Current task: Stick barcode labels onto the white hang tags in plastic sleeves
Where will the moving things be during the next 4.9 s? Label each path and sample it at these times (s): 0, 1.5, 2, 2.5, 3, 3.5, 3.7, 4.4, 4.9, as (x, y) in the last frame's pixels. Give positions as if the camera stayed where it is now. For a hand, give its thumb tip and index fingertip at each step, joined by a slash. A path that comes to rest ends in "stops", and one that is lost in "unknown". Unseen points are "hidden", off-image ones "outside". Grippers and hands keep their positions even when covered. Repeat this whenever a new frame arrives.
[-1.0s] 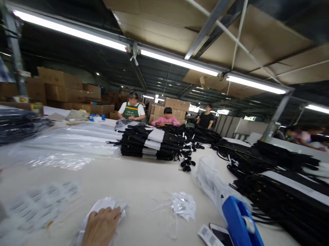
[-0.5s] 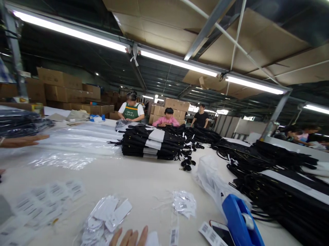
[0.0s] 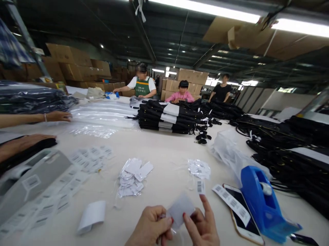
white hang tag in plastic sleeve: (180, 210) (178, 220) (174, 231) (167, 232) stops
barcode label: (200, 187) (205, 188) (200, 195) (192, 201) (194, 200) (169, 232) stops
right hand: (187, 213)/(202, 197) (189, 217)/(205, 198) (186, 217)/(200, 202) (178, 227)/(193, 209) (180, 224)/(192, 206) (171, 224)/(175, 234) (170, 223)/(175, 233) (168, 223)/(173, 235) (168, 224)/(173, 236)

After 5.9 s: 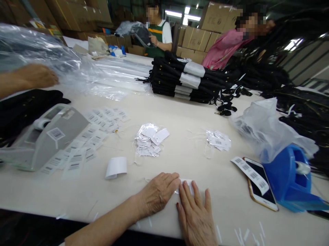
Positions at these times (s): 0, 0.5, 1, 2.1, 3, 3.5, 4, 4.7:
white hang tag in plastic sleeve: (185, 184) (183, 184) (168, 184) (186, 193) (228, 139) stops
barcode label: (185, 186) (185, 185) (167, 184) (189, 190) (230, 139) stops
white hang tag in plastic sleeve: (160, 136) (160, 136) (160, 136) (160, 136) (160, 136) (162, 136) (168, 131) (187, 188)
left hand: (173, 188)/(181, 183) (167, 188)/(170, 173) (168, 191)/(168, 181) (189, 218)/(179, 199) (159, 175)/(161, 175) (162, 138)/(158, 133) (165, 138)/(159, 138) (185, 202)/(181, 206)
right hand: (181, 201)/(181, 184) (194, 198)/(195, 182) (177, 198)/(177, 183) (191, 194)/(190, 185) (236, 141)/(236, 143) (199, 168)/(199, 163) unknown

